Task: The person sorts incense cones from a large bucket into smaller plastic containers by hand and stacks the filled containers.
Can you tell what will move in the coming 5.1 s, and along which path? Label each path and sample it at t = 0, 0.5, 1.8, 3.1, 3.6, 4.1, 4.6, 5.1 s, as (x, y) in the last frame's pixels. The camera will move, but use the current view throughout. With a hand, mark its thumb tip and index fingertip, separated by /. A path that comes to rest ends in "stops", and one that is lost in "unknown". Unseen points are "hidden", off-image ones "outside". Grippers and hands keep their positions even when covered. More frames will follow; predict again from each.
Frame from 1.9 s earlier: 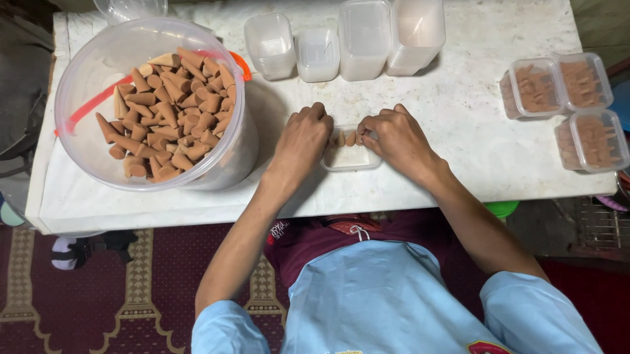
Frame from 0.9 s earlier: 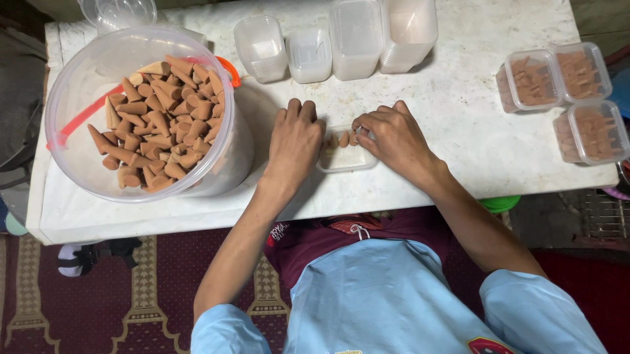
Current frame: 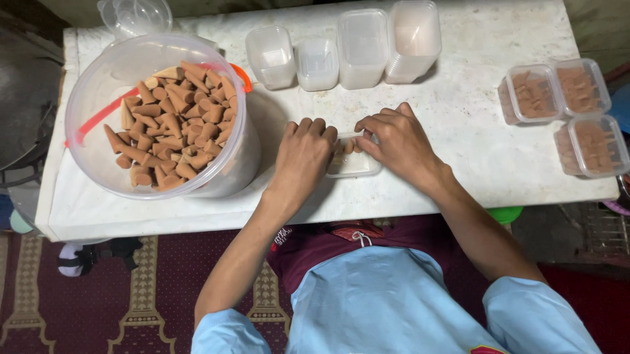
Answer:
left hand: (332, 150)/(327, 142) (171, 143)/(158, 126) (99, 140)/(113, 143) (165, 125)/(142, 117) (156, 127)/(160, 127) (172, 138)/(162, 144) (177, 144)/(168, 152) (131, 142)/(155, 129)
right hand: (358, 138)/(358, 132) (222, 113)/(220, 107) (191, 82)/(170, 78) (180, 97)/(175, 93) (179, 99)/(179, 94) (183, 99)/(180, 95) (181, 102)/(181, 98) (188, 102)/(186, 104)

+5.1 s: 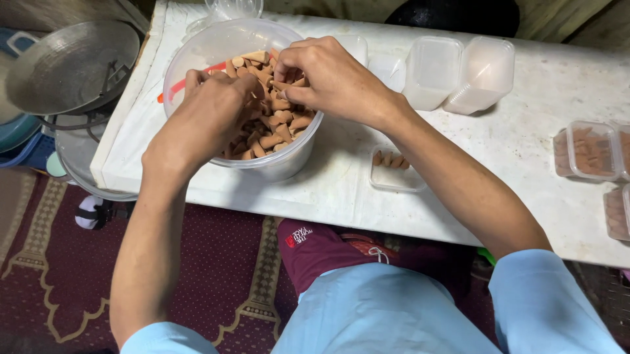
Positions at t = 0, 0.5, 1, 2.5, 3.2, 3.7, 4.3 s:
brown incense cone: hidden (265, 101) (374, 151) hidden hidden (375, 170) (375, 170)
brown incense cone: (282, 87) (298, 94) (408, 127) hidden (385, 170) stops
left hand: (222, 110)/(246, 103) (272, 114)/(275, 93) (384, 159)/(383, 143) (379, 168)/(376, 164) (380, 167)/(378, 163) (356, 183)/(359, 169) (207, 97)/(219, 78)
right hand: (288, 85)/(285, 86) (303, 102)/(301, 91) (415, 130)/(417, 108) (395, 169)/(395, 167) (413, 156)/(412, 150) (410, 106)/(416, 101) (277, 102)/(278, 92)

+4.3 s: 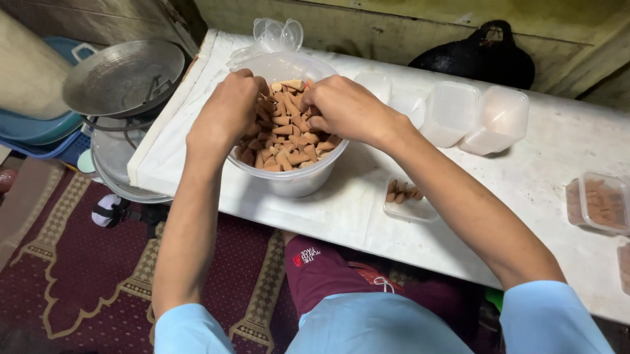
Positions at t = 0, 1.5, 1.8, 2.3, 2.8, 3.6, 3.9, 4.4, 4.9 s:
brown incense cone: hidden hidden hidden hidden hidden (352, 117) (440, 156) (453, 192) (431, 200)
left hand: (248, 113)/(261, 98) (283, 132)/(276, 117) (267, 131)/(284, 127) (287, 123)/(277, 116) (240, 117)/(242, 109) (309, 139)/(304, 134) (378, 141)/(368, 143) (426, 184)/(421, 182) (419, 199)/(418, 195)
right hand: (311, 123)/(313, 115) (308, 126)/(305, 114) (302, 127)/(305, 118) (301, 113)/(299, 111) (309, 108)/(307, 119) (356, 116)/(358, 106) (443, 156)/(444, 147) (460, 195)/(454, 186) (431, 204)/(430, 201)

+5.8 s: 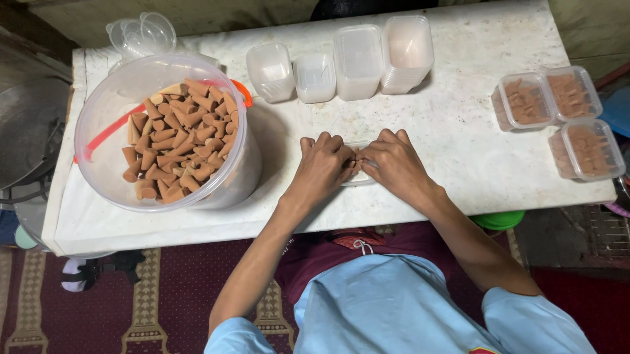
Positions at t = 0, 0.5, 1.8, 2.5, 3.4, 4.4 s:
left hand: (353, 168)/(347, 163) (347, 169)/(344, 161) (338, 165)/(335, 160) (326, 180)/(323, 176) (178, 198)/(171, 176) (137, 165)/(141, 150)
right hand: (361, 164)/(361, 161) (364, 164)/(361, 154) (367, 155)/(366, 149) (347, 137)/(345, 131) (204, 170)/(198, 146) (197, 156)/(202, 138)

